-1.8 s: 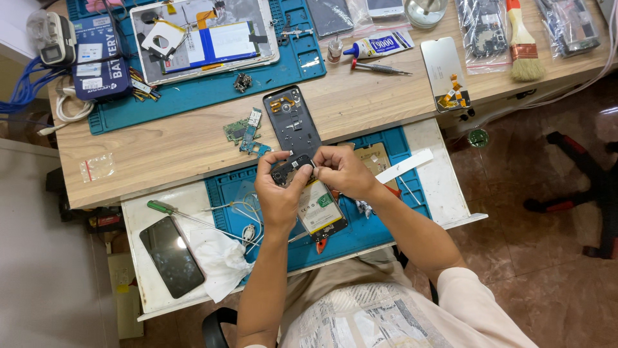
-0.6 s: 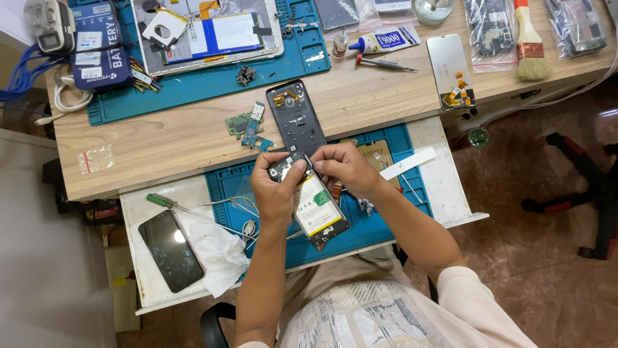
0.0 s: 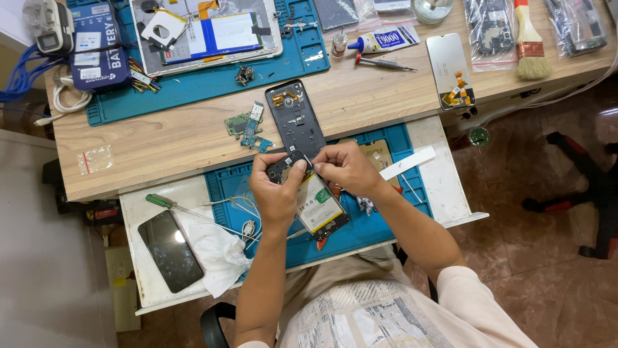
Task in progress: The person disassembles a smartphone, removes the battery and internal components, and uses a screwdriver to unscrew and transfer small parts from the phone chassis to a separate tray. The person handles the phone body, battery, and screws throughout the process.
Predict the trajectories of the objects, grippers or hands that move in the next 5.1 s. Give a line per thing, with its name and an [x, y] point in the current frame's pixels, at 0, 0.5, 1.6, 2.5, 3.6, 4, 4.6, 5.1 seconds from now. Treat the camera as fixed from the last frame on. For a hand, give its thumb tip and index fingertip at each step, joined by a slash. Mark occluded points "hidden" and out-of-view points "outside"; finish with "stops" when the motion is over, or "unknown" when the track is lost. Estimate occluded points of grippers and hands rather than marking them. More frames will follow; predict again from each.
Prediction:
opened smartphone body with battery: [309, 195] [310, 194] [311, 195] [312, 196] [310, 199] [311, 200] [314, 196] [336, 193]
left hand: [303, 161]/[287, 157] [306, 163]/[288, 159] [309, 165]/[291, 160] [312, 164]/[293, 159] [307, 163]/[291, 158] [307, 163]/[291, 158] [307, 166]/[294, 159] [315, 168]/[314, 162]
right hand: [316, 167]/[310, 169] [319, 169]/[311, 173] [320, 168]/[315, 173] [322, 169]/[320, 173] [317, 169]/[316, 176] [317, 166]/[318, 175] [316, 167]/[316, 172] [329, 162]/[329, 167]

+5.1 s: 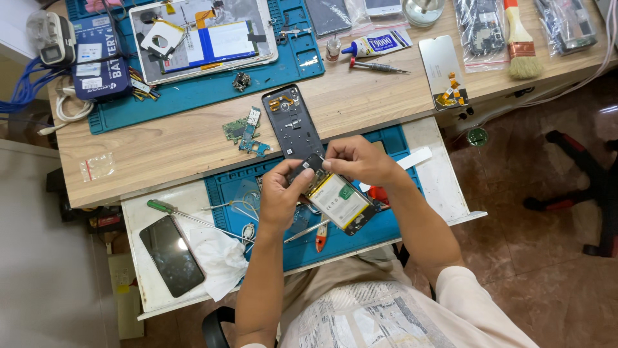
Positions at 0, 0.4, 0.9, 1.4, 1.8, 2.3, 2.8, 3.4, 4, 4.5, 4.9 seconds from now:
opened smartphone body with battery: [333, 194] [353, 168] [370, 139] [372, 138] [376, 124] [377, 120] [374, 118] [388, 119] [412, 107] [395, 108] [366, 103]
black OG Plus screen protector package: hidden [276, 190] [276, 190] [276, 190] [276, 190] [276, 190] [276, 190] [283, 200] [302, 183] [357, 97] [358, 104]
left hand: [312, 170]/[311, 164] [323, 162]/[320, 167] [334, 160]/[333, 156] [326, 158]/[324, 130] [303, 165]/[300, 136] [256, 166]/[250, 150] [263, 181]/[263, 182] [268, 210]/[262, 194] [283, 212]/[278, 206] [354, 133]/[355, 126] [292, 138]/[288, 132]
right hand: [326, 164]/[326, 169] [344, 190]/[336, 167] [359, 155]/[346, 144] [380, 141]/[378, 117] [384, 131]/[379, 110] [370, 133]/[355, 120] [365, 128]/[351, 119] [384, 125]/[371, 118] [420, 115]/[410, 104] [381, 117]/[369, 106] [355, 123]/[342, 113]

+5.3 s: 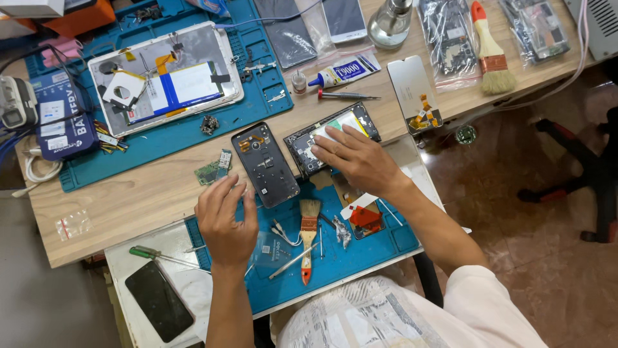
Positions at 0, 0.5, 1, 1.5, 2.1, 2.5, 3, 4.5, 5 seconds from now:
silver precision screwdriver with red cap: [347, 96] [347, 96] [337, 92] [326, 151] [314, 176] [317, 178] [321, 175] [350, 155] [356, 145]
left hand: [248, 191]/[247, 184] [251, 199]/[248, 192] [249, 199]/[247, 195] [287, 210]/[275, 198] [280, 203]/[276, 196] [284, 202]/[280, 194] [281, 197]/[274, 185] [313, 174]/[311, 167] [287, 162]/[299, 150]
right hand: [332, 158]/[313, 150] [325, 156]/[310, 139] [347, 93]/[341, 90] [326, 156]/[337, 126] [311, 179]/[312, 165] [313, 184]/[310, 166] [320, 180]/[323, 159] [349, 164]/[362, 130] [356, 151]/[369, 120]

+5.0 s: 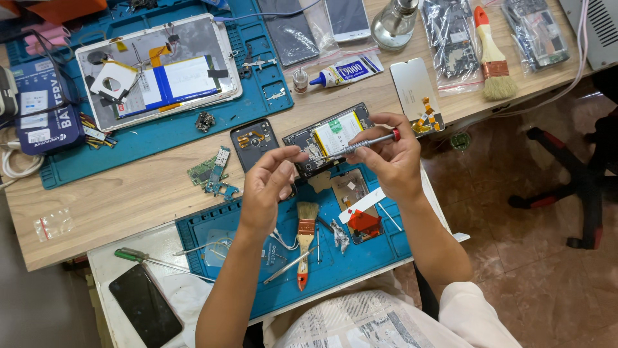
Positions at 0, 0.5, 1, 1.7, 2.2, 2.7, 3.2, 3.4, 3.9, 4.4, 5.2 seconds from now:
silver precision screwdriver with red cap: [359, 146] [358, 145] [351, 152] [345, 152] hidden hidden hidden hidden [335, 149] [307, 186] [306, 181]
left hand: [288, 162]/[299, 149] [310, 177]/[315, 162] [308, 179]/[316, 162] [309, 179]/[317, 162] [312, 179]/[318, 160] [315, 177]/[318, 159] [315, 179]/[318, 161] [315, 178]/[319, 160] [295, 184]/[310, 157] [257, 197]/[276, 180] [258, 196]/[273, 183]
right hand: [359, 153]/[373, 120] [356, 152]/[379, 117] [349, 158]/[357, 130] [343, 160]/[340, 136] [333, 157]/[335, 149] [333, 162]/[324, 144] [333, 157]/[335, 147] [331, 157]/[337, 150] [341, 153]/[340, 147] [309, 190]/[307, 185] [306, 183]/[304, 178]

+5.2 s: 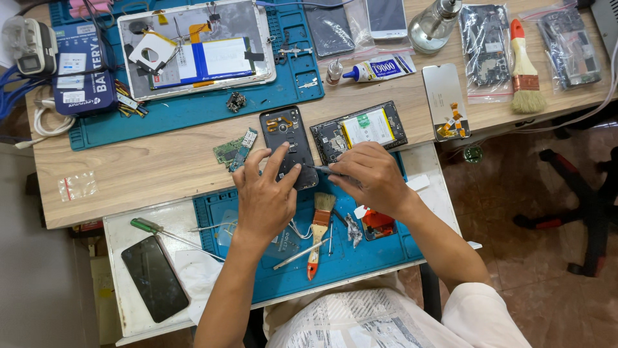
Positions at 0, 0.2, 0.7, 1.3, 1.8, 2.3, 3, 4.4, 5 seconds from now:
silver precision screwdriver with red cap: [333, 172] [337, 171] [350, 176] [374, 176] [377, 169] [383, 152] [360, 147] hidden hidden
left hand: [283, 182]/[298, 171] [282, 183]/[295, 173] [300, 166]/[314, 166] [329, 173]/[330, 172] [334, 172]/[336, 170] [316, 172]/[321, 161] [317, 176]/[329, 159] [309, 188]/[289, 141] [313, 195]/[288, 144]
right hand: [332, 174]/[331, 169] [337, 174]/[335, 168] [348, 182]/[344, 172] [368, 181]/[370, 172] [371, 172]/[374, 163] [377, 154]/[378, 146] [355, 150]/[357, 147] [346, 146]/[337, 134] [342, 143]/[348, 131]

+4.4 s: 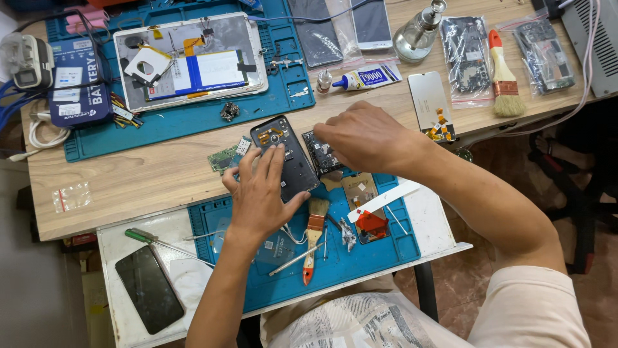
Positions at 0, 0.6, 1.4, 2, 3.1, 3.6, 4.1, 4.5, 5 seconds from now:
silver precision screwdriver with red cap: hidden hidden hidden [322, 178] [351, 178] [356, 179] [360, 178] [367, 157] [345, 144]
left hand: [303, 193]/[282, 147] [306, 199]/[281, 150] [302, 205]/[276, 162] [303, 205]/[277, 166] [307, 172]/[308, 172] [313, 179]/[308, 172] [319, 185]/[314, 178] [315, 183]/[315, 182] [345, 192]/[330, 167]
right hand: [337, 151]/[328, 139] [333, 148]/[338, 136] [335, 151]/[333, 146] [323, 183]/[324, 178] [352, 185]/[350, 175] [352, 184]/[352, 174] [356, 181]/[356, 172] [364, 158]/[363, 153] [341, 147]/[342, 141]

